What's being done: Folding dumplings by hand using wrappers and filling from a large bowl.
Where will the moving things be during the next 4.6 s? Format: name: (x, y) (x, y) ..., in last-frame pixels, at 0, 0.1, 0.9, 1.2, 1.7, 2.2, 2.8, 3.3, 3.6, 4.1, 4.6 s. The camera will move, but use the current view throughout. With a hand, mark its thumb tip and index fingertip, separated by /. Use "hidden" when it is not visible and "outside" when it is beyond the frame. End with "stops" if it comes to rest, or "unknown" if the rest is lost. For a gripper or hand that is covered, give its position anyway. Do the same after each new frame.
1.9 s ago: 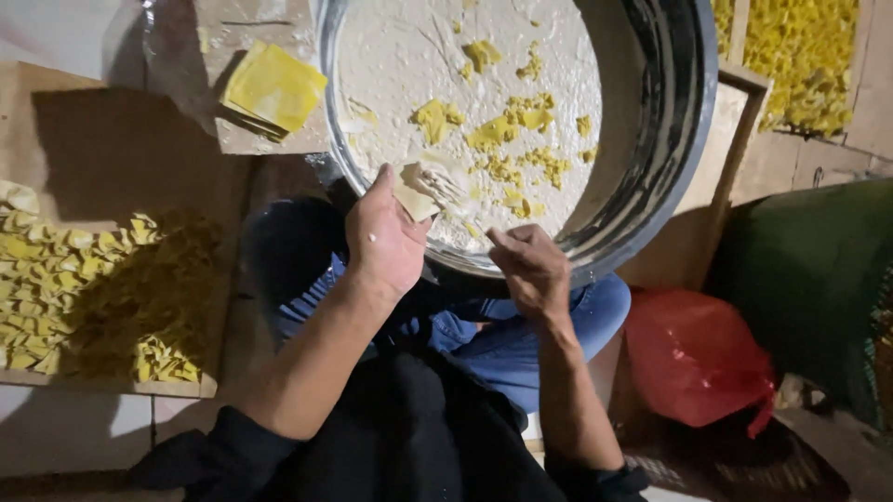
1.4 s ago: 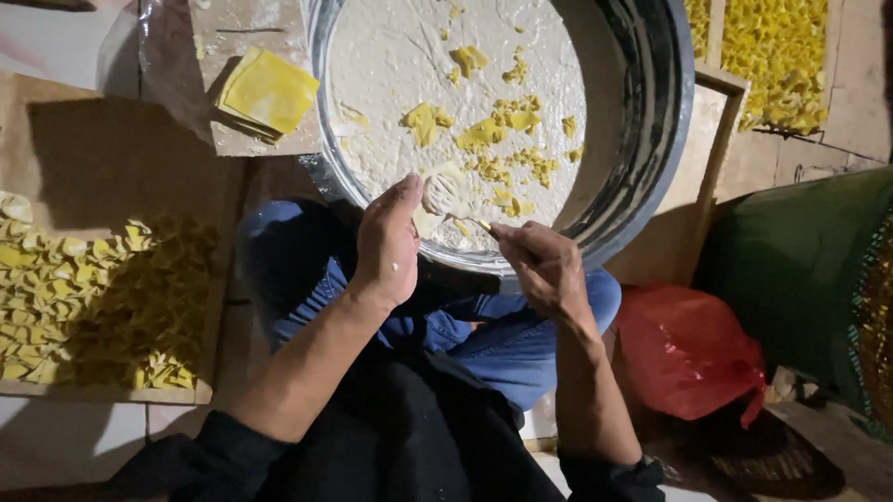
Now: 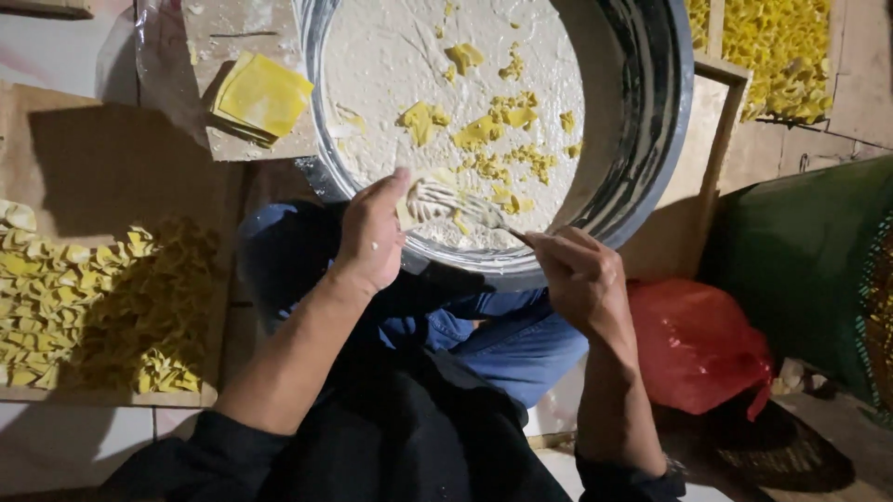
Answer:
metal fork: (511, 231) (522, 231) (525, 228) (551, 218) (567, 228) (562, 223) (479, 206) (495, 190) (493, 189) (491, 196) (487, 193)
yellow dumpling wrapper: (428, 202) (423, 196) (465, 221) (478, 226) (500, 228) (481, 241) (230, 235) (99, 231) (134, 234) hidden hidden
left hand: (406, 165)/(424, 177) (397, 162)/(419, 169) (439, 189)/(460, 191) (463, 233)/(476, 199) (479, 238)/(479, 225) (473, 242)/(470, 242) (383, 239)/(392, 250) (93, 237)/(89, 229) (114, 243)/(116, 232) (104, 152)/(99, 131) (274, 107)/(270, 112)
right hand: (533, 242)/(522, 238) (543, 248)/(531, 241) (491, 241)/(501, 229) (504, 236)/(516, 224) (516, 245)/(531, 231) (490, 238)/(520, 235) (453, 229)/(483, 192) (487, 218)/(504, 188) (488, 222)/(500, 191) stops

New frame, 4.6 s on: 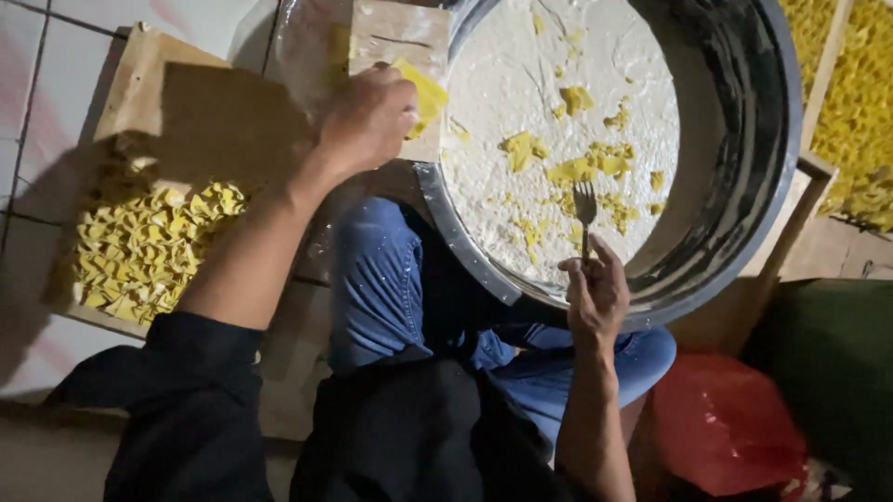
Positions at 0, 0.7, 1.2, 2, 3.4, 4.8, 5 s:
metal fork: (585, 234) (544, 262) (542, 262) (547, 233) (585, 268) (638, 265) (629, 263)
yellow dumpling wrapper: (419, 95) (473, 122) (485, 151) (535, 183) (530, 192) (573, 244) (580, 260)
left hand: (410, 111)/(404, 114) (458, 103)/(461, 95) (471, 127)/(479, 131) (498, 158)/(521, 161) (495, 172)/(510, 170) (559, 204)/(569, 217) (571, 224)/(578, 236)
right hand: (576, 263)/(594, 236) (570, 273)/(545, 256) (564, 266)/(536, 265) (557, 262)/(563, 243) (601, 289)/(592, 274) (593, 269)/(615, 248) (589, 273)/(605, 270)

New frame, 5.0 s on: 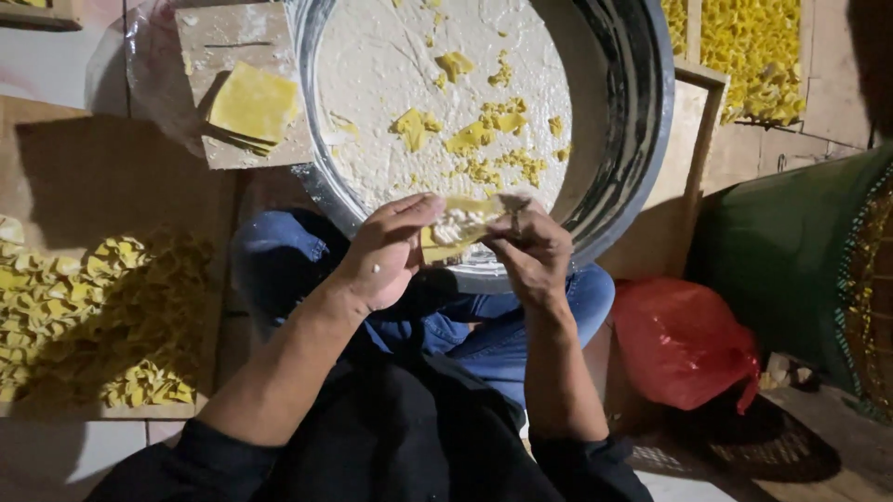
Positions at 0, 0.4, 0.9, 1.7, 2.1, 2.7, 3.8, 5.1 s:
metal fork: (513, 218) (558, 226) (539, 209) (487, 186) (487, 199) (469, 226) (481, 239) (478, 211)
yellow dumpling wrapper: (459, 227) (489, 231) (471, 236) (184, 217) (69, 239) hidden hidden hidden
left hand: (441, 195)/(454, 205) (465, 242)/(470, 222) (472, 238)/(478, 195) (178, 224)/(181, 209) (63, 246)/(55, 239) (95, 221)/(82, 203) (398, 188)/(400, 185) (408, 170)/(408, 170)
right hand: (481, 237)/(493, 230) (507, 234)/(520, 218) (467, 243)/(498, 216) (473, 219)/(487, 186) (472, 234)/(488, 205) (491, 233)/(477, 227) (497, 233)/(490, 240) (506, 208)/(496, 217)

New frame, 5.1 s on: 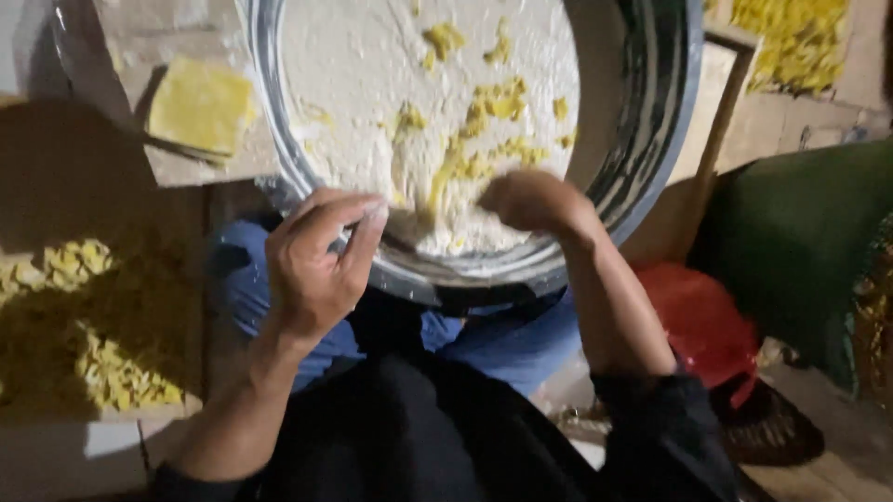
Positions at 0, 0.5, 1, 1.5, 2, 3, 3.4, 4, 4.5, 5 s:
metal fork: (472, 206) (521, 176) (490, 224) (473, 236) (464, 243) (497, 235) (488, 237) (460, 228) (450, 213) (472, 229)
left hand: (383, 206)/(383, 206) (378, 214)/(380, 211) (388, 213)/(390, 208) (356, 212)/(354, 207) (330, 214)/(328, 207) (290, 201)/(282, 198) (285, 196)/(272, 194) (266, 191)/(256, 190) (240, 180)/(234, 182) (242, 150)/(222, 132)
right hand: (503, 205)/(492, 212) (536, 204)/(527, 192) (510, 235)/(503, 238) (494, 245)/(488, 252) (492, 246)/(488, 249) (520, 243)/(517, 243) (528, 247)/(526, 257) (469, 243)/(475, 246) (483, 221)/(465, 215) (514, 228)/(486, 229)

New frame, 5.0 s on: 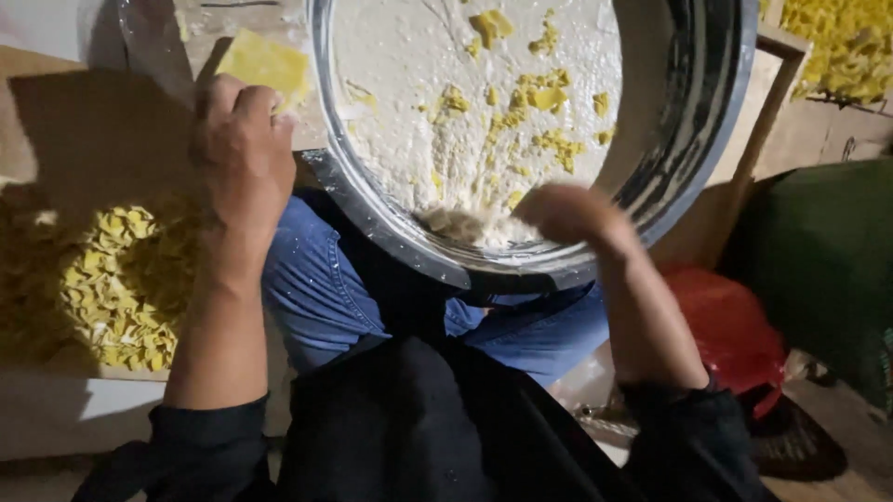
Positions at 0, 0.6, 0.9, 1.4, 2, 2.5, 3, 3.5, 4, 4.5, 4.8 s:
metal fork: (502, 216) (472, 224) (487, 191) (478, 179) (449, 215) (471, 219) (497, 236) (480, 183) (483, 216) (452, 218) (462, 220)
yellow dumpling wrapper: (265, 70) (248, 61) (212, 68) (270, 118) (346, 171) (351, 182) (352, 194) (359, 199) (345, 202) (368, 194) (366, 196)
left hand: (289, 121)/(273, 102) (236, 85)/(232, 98) (192, 80)/(177, 88) (226, 96)/(228, 80) (333, 153)/(332, 142) (334, 156)/(340, 143) (335, 170)/(342, 155) (335, 174)/(340, 161) (328, 171)/(337, 158) (349, 172)/(359, 168) (353, 174)/(361, 168)
right hand: (545, 217)/(515, 217) (507, 217)/(474, 218) (512, 193)/(488, 193) (493, 180)/(474, 185) (469, 223)/(456, 224) (484, 222)/(476, 225) (516, 238)/(512, 247) (490, 198)/(478, 186) (508, 222)/(510, 226) (481, 222)/(477, 226) (477, 223)/(474, 233)

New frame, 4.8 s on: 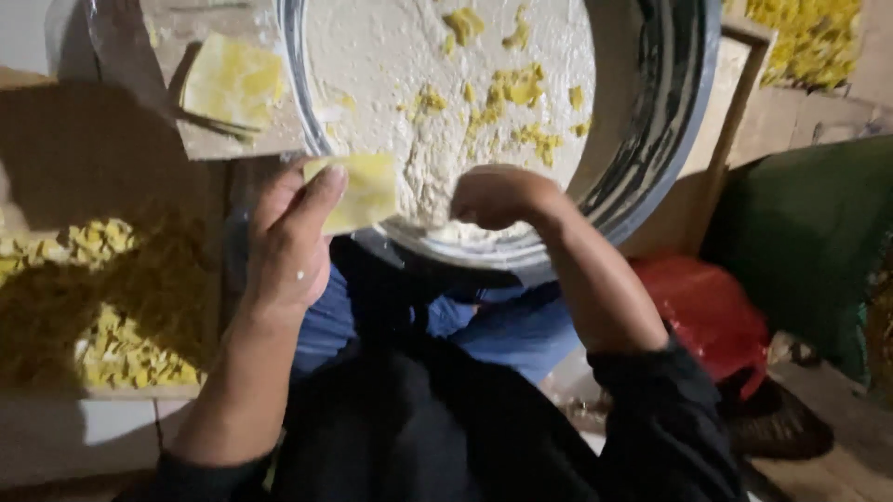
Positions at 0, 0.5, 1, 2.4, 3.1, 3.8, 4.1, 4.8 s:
metal fork: (449, 216) (474, 225) (460, 221) (488, 224) (464, 202) (460, 193) (434, 198) (481, 204)
right hand: (464, 219)/(462, 229) (498, 220)/(494, 231) (481, 217)/(471, 223) (516, 231)/(509, 226) (481, 238)/(486, 241) (479, 194)/(471, 205) (474, 218)/(468, 226) (513, 204)/(500, 212)

